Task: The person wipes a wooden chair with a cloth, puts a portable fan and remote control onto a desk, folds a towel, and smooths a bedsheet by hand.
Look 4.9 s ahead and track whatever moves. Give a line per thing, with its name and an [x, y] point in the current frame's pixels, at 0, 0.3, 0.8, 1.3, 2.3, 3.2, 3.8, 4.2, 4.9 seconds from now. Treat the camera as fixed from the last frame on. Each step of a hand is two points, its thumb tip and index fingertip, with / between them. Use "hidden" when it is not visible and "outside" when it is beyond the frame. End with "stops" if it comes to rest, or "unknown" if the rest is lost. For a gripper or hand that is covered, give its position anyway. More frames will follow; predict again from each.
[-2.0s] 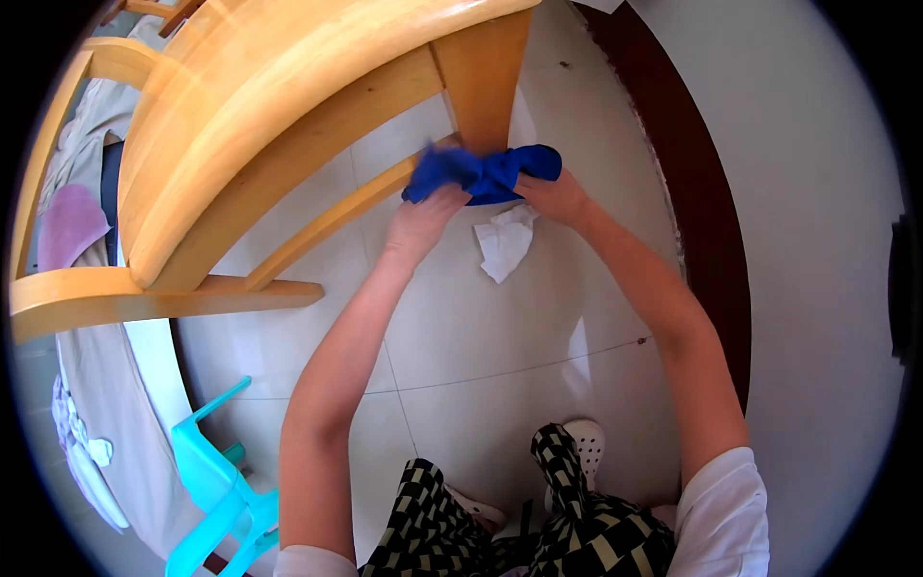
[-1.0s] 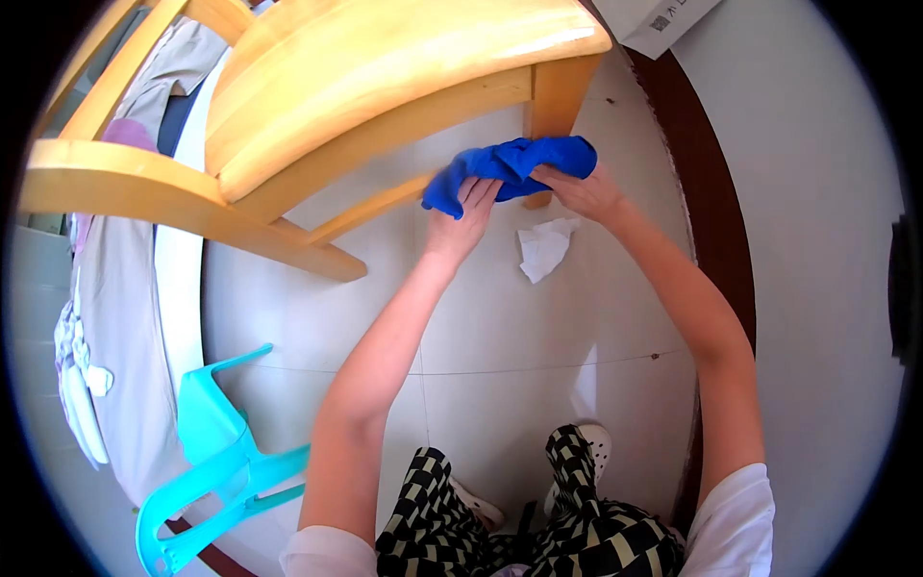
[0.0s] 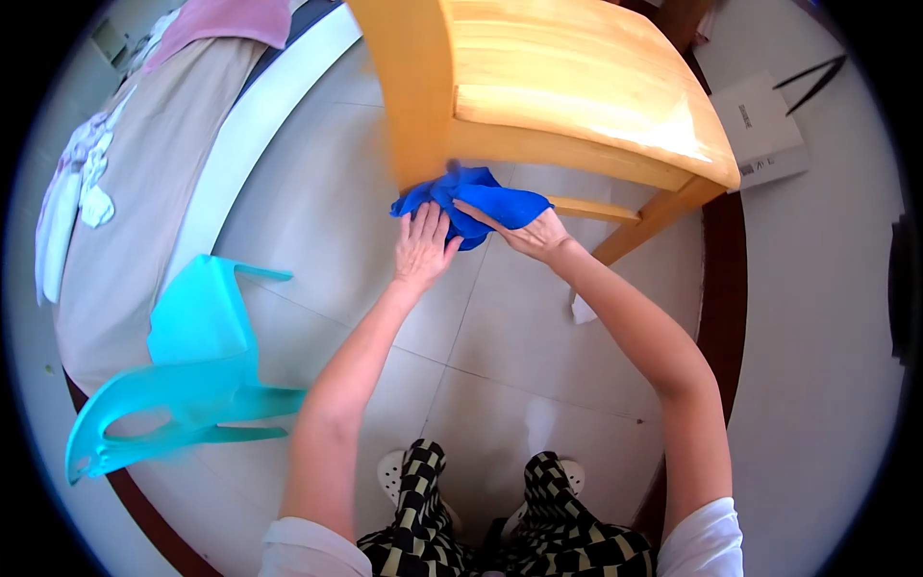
blue cleaning cloth: [469, 202] [466, 179] [423, 106] [430, 176] [415, 219] [533, 293] [633, 313] [704, 241] hidden
left hand: [459, 241]/[441, 210] [452, 210]/[408, 175] [404, 152]/[359, 114] [422, 196]/[388, 166] [411, 237]/[403, 220] [512, 311]/[514, 277] [595, 329]/[611, 300] [623, 268]/[670, 209] unknown
right hand: [498, 214]/[455, 201] [475, 188]/[417, 176] [415, 139]/[362, 91] [421, 204]/[391, 173] [410, 235]/[411, 222] [529, 315]/[525, 284] [635, 339]/[631, 300] [697, 286]/[703, 223] unknown

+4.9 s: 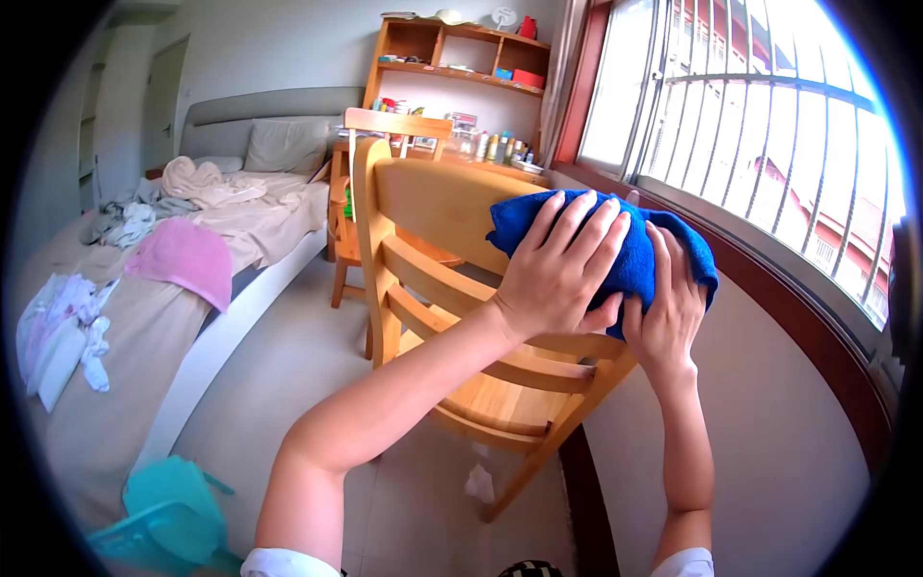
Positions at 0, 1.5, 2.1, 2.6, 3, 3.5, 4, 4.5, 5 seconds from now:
blue cleaning cloth: [613, 252] [455, 196] [517, 245] [579, 294] [583, 331] [533, 318] [446, 284] [425, 275] [425, 290]
left hand: [627, 292]/[620, 218] [427, 208]/[420, 156] [520, 304]/[492, 220] [575, 346]/[581, 280] [575, 367]/[595, 320] [538, 354]/[545, 303] [441, 319]/[442, 254] [430, 292]/[417, 236] [429, 317]/[398, 268]
right hand: [642, 291]/[657, 227] [452, 228]/[465, 163] [530, 306]/[532, 229] [597, 340]/[618, 278] [602, 371]/[619, 322] [556, 354]/[568, 306] [460, 323]/[468, 272] [420, 303]/[433, 255] [419, 326]/[420, 278]

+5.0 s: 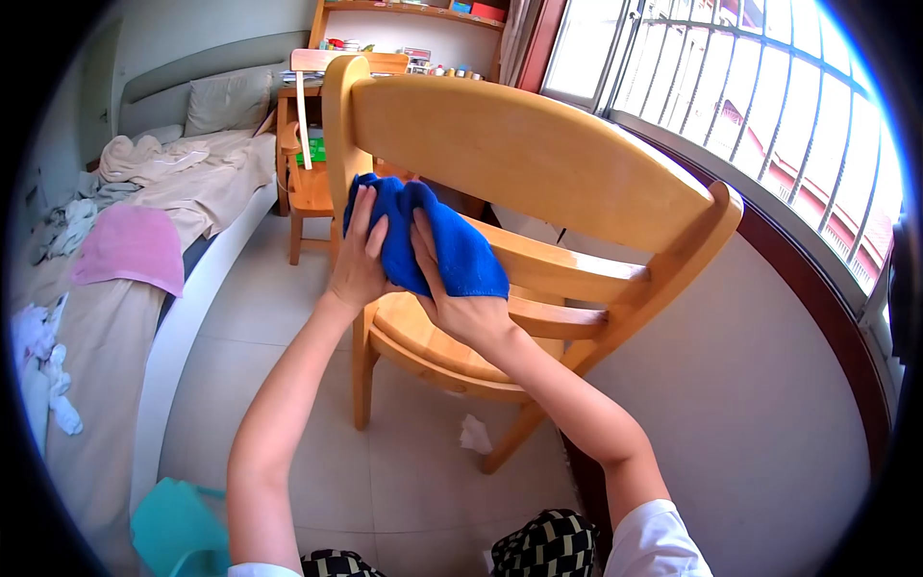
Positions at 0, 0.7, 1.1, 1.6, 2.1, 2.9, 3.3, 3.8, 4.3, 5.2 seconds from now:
blue cleaning cloth: [421, 241] [429, 279] [442, 285] [498, 306] [541, 325] [497, 362] [472, 356] [426, 338] [422, 337] [497, 371]
left hand: [423, 272]/[387, 216] [409, 296]/[409, 240] [424, 297]/[414, 243] [483, 321]/[473, 270] [528, 345]/[536, 301] [493, 390]/[502, 352] [466, 385]/[473, 344] [421, 356]/[419, 313] [417, 351]/[413, 315] [492, 392]/[498, 356]
right hand: [416, 285]/[416, 227] [443, 306]/[459, 260] [462, 309]/[468, 271] [525, 329]/[532, 293] [570, 355]/[573, 319] [507, 390]/[520, 358] [483, 383]/[487, 347] [431, 361]/[438, 324] [426, 360]/[433, 325] [510, 397]/[516, 362]

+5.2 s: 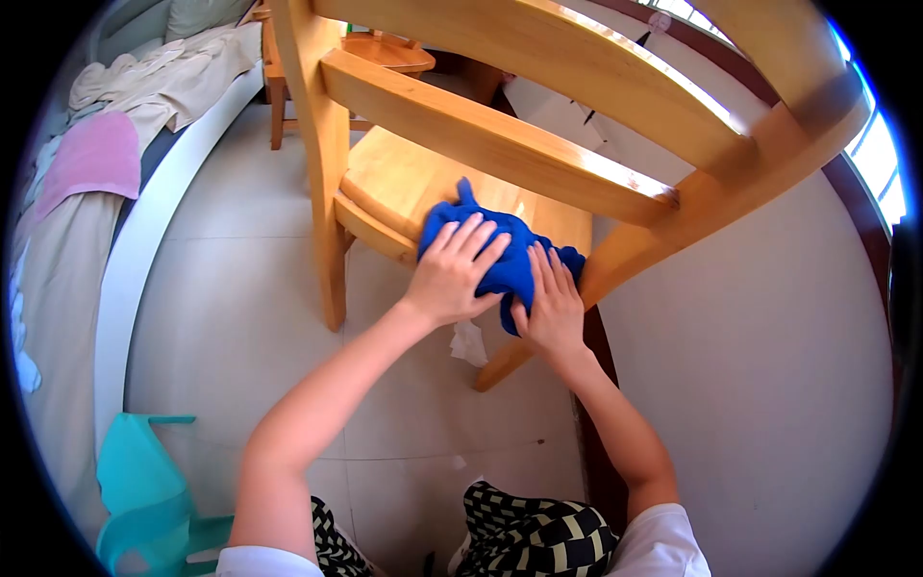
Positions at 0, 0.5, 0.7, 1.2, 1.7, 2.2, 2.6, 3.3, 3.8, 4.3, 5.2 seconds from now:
blue cleaning cloth: [505, 260] [472, 251] [430, 236] [351, 220] [304, 94] [338, 176] [341, 214] [340, 277] [339, 298] [339, 262] [637, 249]
left hand: [496, 290]/[508, 237] [455, 282]/[466, 233] [424, 268]/[423, 221] [370, 242]/[332, 202] [329, 133]/[297, 98] [338, 222]/[330, 207] [334, 250]/[328, 237] [336, 295]/[333, 289] [337, 313]/[343, 313] [350, 290]/[345, 281] [624, 287]/[627, 234]
right hand: [519, 300]/[533, 250] [491, 284]/[495, 235] [451, 270]/[451, 218] [371, 237]/[341, 198] [313, 117]/[267, 97] [326, 202]/[302, 181] [328, 249]/[311, 220] [330, 294]/[325, 273] [333, 306]/[331, 301] [335, 288]/[322, 276] [634, 269]/[640, 238]

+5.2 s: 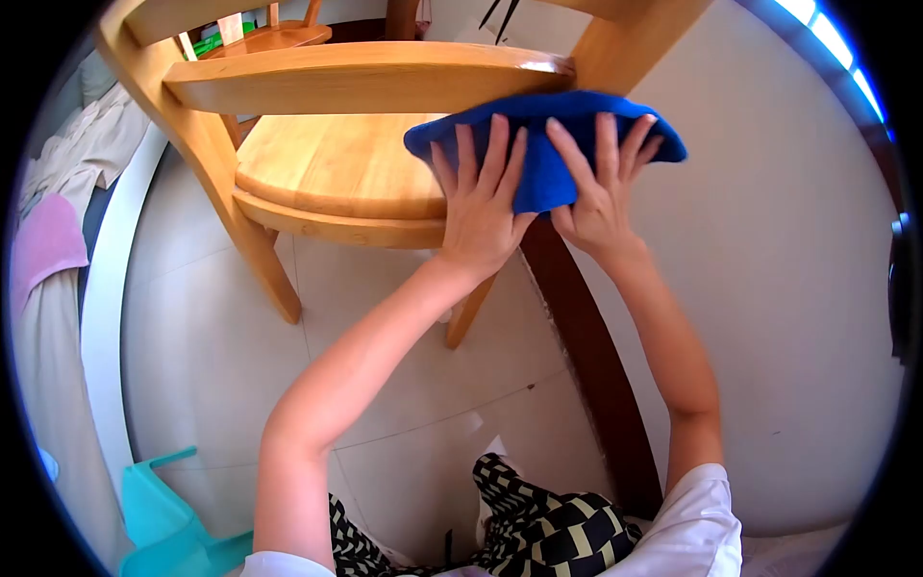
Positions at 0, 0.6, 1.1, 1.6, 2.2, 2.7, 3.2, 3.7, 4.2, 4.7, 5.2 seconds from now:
blue cleaning cloth: [544, 147] [482, 227] [470, 285] [467, 311] [462, 333] [455, 346] [474, 330] [521, 271] [602, 263] hidden [842, 107]
left hand: [544, 202]/[520, 130] [488, 271]/[509, 232] [487, 319]/[492, 281] [478, 344]/[467, 300] [477, 343]/[452, 310] [461, 354]/[443, 327] [476, 341]/[454, 314] [536, 289]/[493, 240] [828, 187]/[650, 94] unknown
right hand: [550, 175]/[537, 130] [490, 258]/[513, 218] [461, 304]/[482, 260] [457, 319]/[464, 291] [453, 340]/[464, 313] [447, 359]/[461, 332] [469, 339]/[478, 314] [512, 290]/[533, 239] [702, 223]/[723, 118] unknown

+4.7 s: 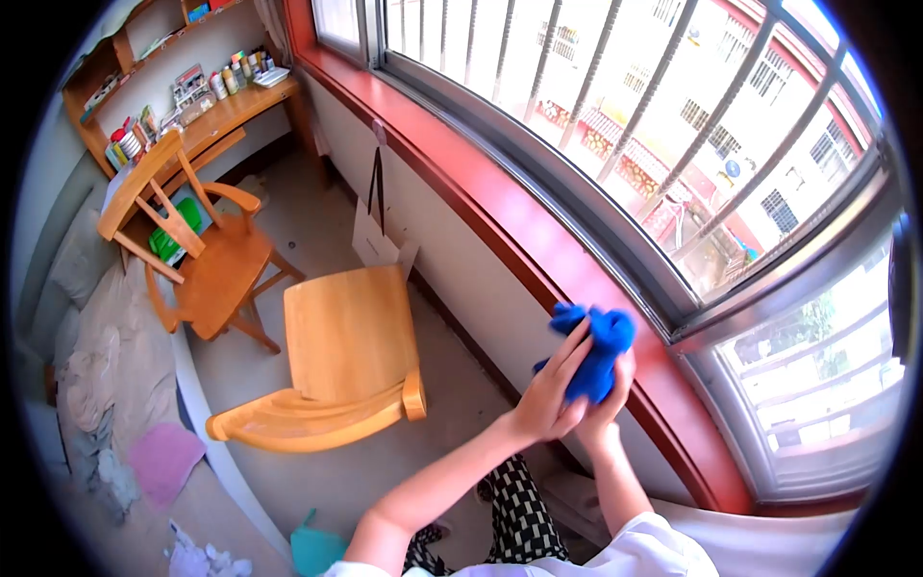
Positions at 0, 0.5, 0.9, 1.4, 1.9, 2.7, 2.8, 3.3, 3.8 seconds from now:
blue cleaning cloth: [593, 351] [601, 277] [611, 273] stops
light wooden slat-back chair: [346, 361] [346, 361] [346, 361] [346, 362] [370, 393] [461, 521] [464, 543] outside outside
left hand: [585, 393]/[586, 336] [514, 319]/[501, 286] [225, 401]/[211, 387] [230, 408]/[241, 415] [246, 421]/[257, 428] [395, 488]/[390, 494] [420, 515]/[411, 517] [555, 553]/[541, 552] [609, 524]/[598, 522]
right hand: [579, 376]/[618, 353] [601, 295]/[610, 268] [418, 373]/[427, 372] [399, 391]/[422, 376] [425, 487]/[447, 473] outside outside outside outside

